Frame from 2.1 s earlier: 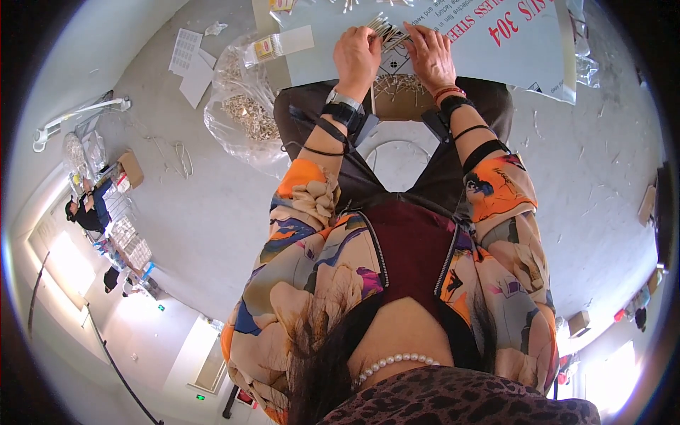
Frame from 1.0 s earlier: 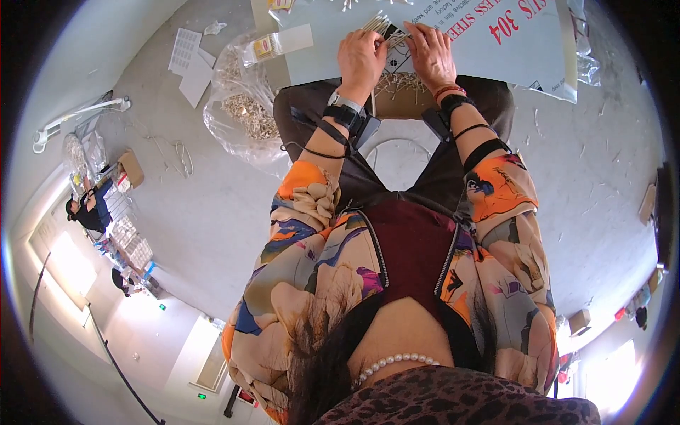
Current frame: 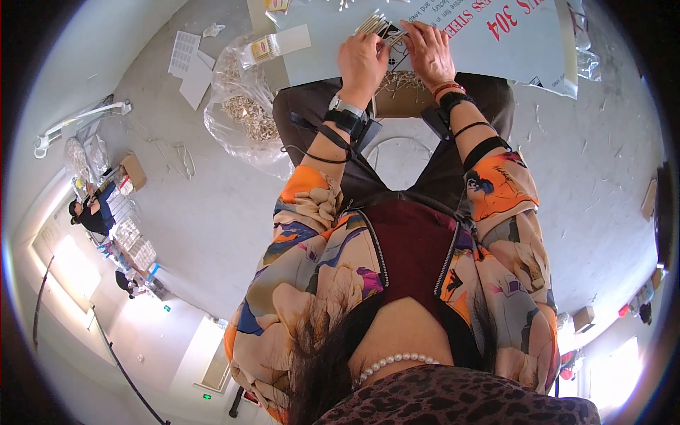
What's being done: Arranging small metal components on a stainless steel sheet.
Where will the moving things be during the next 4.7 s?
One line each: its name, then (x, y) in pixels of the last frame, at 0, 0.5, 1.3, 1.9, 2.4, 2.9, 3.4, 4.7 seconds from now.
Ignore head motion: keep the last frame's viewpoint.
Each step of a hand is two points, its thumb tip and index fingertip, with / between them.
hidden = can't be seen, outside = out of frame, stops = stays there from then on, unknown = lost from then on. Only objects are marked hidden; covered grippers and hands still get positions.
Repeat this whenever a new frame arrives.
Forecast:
bundle of cotton swabs: (378, 28) (379, 28) (379, 29) (381, 31) (383, 30) (384, 31) (379, 32) (397, 33)
left hand: (389, 46)/(381, 45) (380, 44)/(374, 41) (386, 48)/(376, 42) (374, 35)/(367, 28) (375, 36)/(373, 34) (374, 35)/(371, 34) (371, 34)/(357, 22) (406, 48)/(382, 17)
right hand: (406, 38)/(403, 20) (405, 39)/(403, 20) (405, 38)/(402, 21) (406, 39)/(403, 21) (406, 39)/(403, 21) (407, 39)/(404, 21) (407, 39)/(404, 22) (416, 34)/(418, 14)

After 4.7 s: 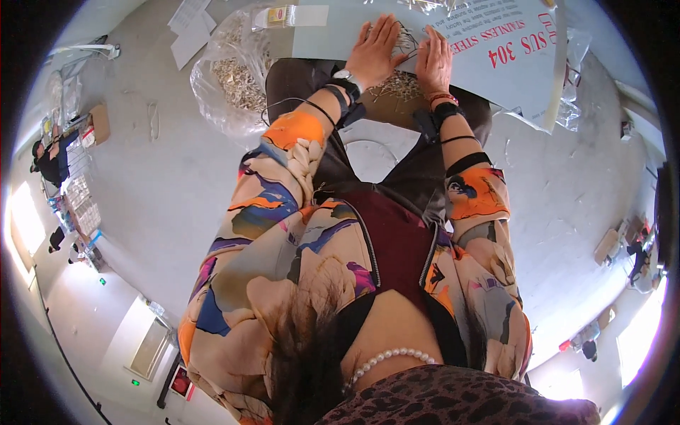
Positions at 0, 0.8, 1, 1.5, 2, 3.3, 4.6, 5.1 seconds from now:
bundle of cotton swabs: (402, 38) (390, 40) (389, 40) (386, 40) (387, 38) (381, 39) (376, 35) (308, 19)
left hand: (405, 54)/(393, 21) (379, 55)/(357, 17) (377, 55)/(365, 19) (379, 54)/(371, 21) (375, 52)/(371, 20) (379, 49)/(385, 23) (314, 31)/(293, 5) (297, 26)/(284, 3)
right hand: (419, 43)/(426, 26) (395, 54)/(424, 33) (392, 54)/(421, 32) (383, 52)/(411, 30) (388, 52)/(410, 30) (378, 50)/(389, 26) (362, 54)/(378, 29) (309, 39)/(322, 12)

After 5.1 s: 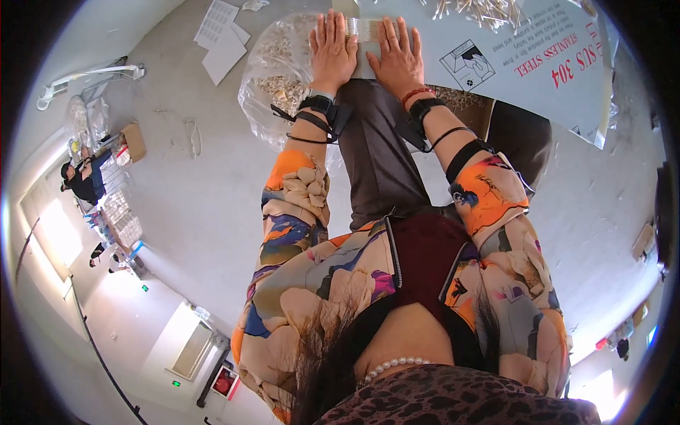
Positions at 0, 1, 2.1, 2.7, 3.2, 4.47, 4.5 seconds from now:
right hand: (371, 52)/(382, 23) (357, 48)/(365, 18) (363, 47)/(372, 15) (361, 47)/(368, 18) (360, 52)/(375, 18) (398, 62)/(403, 33) (408, 63)/(413, 36)

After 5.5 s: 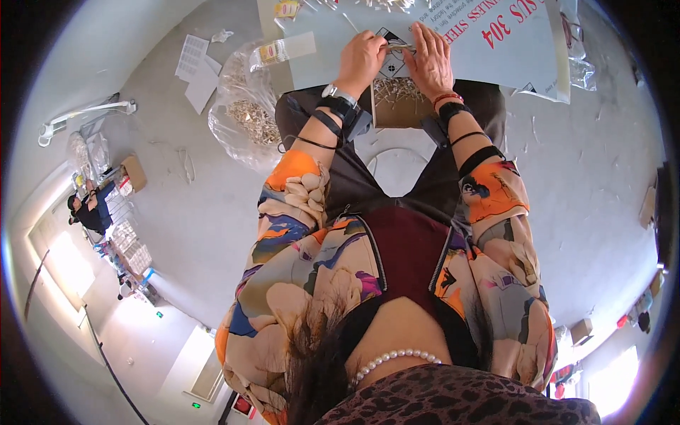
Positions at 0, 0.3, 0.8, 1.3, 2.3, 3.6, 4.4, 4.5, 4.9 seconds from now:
left hand: (385, 49)/(383, 45) (382, 42)/(378, 36) (380, 43)/(379, 39) (357, 31)/(358, 25) (370, 21)/(366, 18) (381, 36)/(378, 34) (378, 28)/(370, 28) (375, 32)/(369, 32) (391, 45)/(385, 42)
right hand: (404, 49)/(413, 24) (405, 51)/(416, 29) (414, 52)/(414, 42) (411, 53)/(414, 40) (412, 53)/(414, 40) (409, 52)/(407, 32) (411, 52)/(403, 32) stops

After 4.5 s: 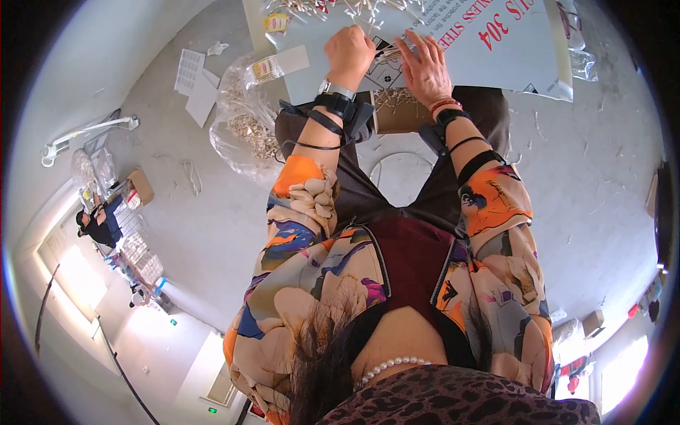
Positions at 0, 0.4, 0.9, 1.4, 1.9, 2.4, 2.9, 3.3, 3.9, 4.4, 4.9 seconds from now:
bundle of cotton swabs: (390, 52) (392, 53) (392, 54) (388, 53) (387, 55) (392, 55) (387, 54) (388, 55) (383, 76) stops
single cotton swab: hidden hidden hidden hidden (317, 29) (337, 39) (335, 34) (343, 33) (343, 49) (376, 55) hidden
left hand: (368, 39)/(362, 39) (385, 52)/(379, 49) (366, 25)/(368, 19) outside (303, 18)/(301, 16) (283, 28)/(291, 24) (289, 23)/(294, 22) (299, 23)/(305, 23) (292, 37)/(298, 37) (307, 55)/(313, 57) (396, 95)/(390, 82)
right hand: (406, 57)/(396, 37) (405, 58)/(392, 38) (406, 59)/(392, 39) (404, 59)/(391, 39) (405, 58)/(392, 39) (407, 57)/(392, 38) (407, 58)/(391, 38) (406, 57)/(392, 36) (368, 65)/(366, 38) (384, 63)/(380, 56) (426, 19)/(427, 15)

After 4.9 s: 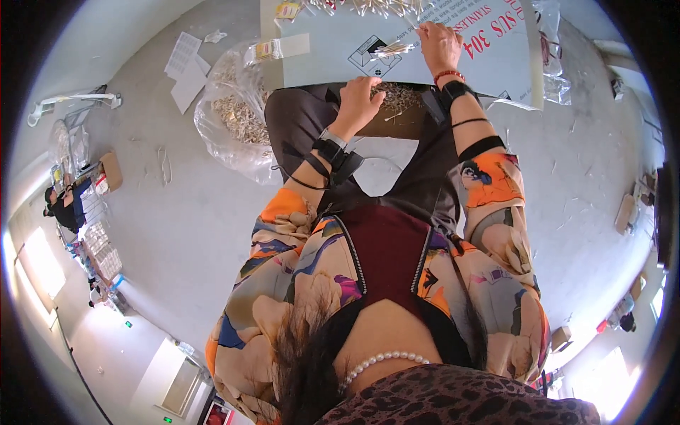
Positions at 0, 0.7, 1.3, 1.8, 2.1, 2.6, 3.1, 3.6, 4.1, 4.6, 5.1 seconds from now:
bundle of cotton swabs: (394, 50) (394, 43) (395, 42) (405, 42) (402, 43) (399, 42) (400, 43) (402, 42) (400, 36) (399, 50) (395, 51)
left hand: (383, 93)/(379, 81) (384, 68)/(385, 54) (384, 18)/(385, 9) (394, 9)/(393, 7) (387, 8)/(388, 6) (358, 22)/(359, 17) (382, 23)/(382, 21) (393, 58)/(381, 34) (402, 66)/(383, 36) (393, 74)/(390, 48) (395, 69)/(388, 41)
right hand: (420, 31)/(421, 28) (430, 39)/(429, 36) (400, 45)/(397, 36) (414, 47)/(416, 32) (413, 45)/(416, 30) (412, 45)/(414, 30) (413, 45)/(415, 32) (415, 45)/(416, 31) (416, 43)/(416, 30) (417, 50)/(414, 34) (405, 63)/(406, 43)

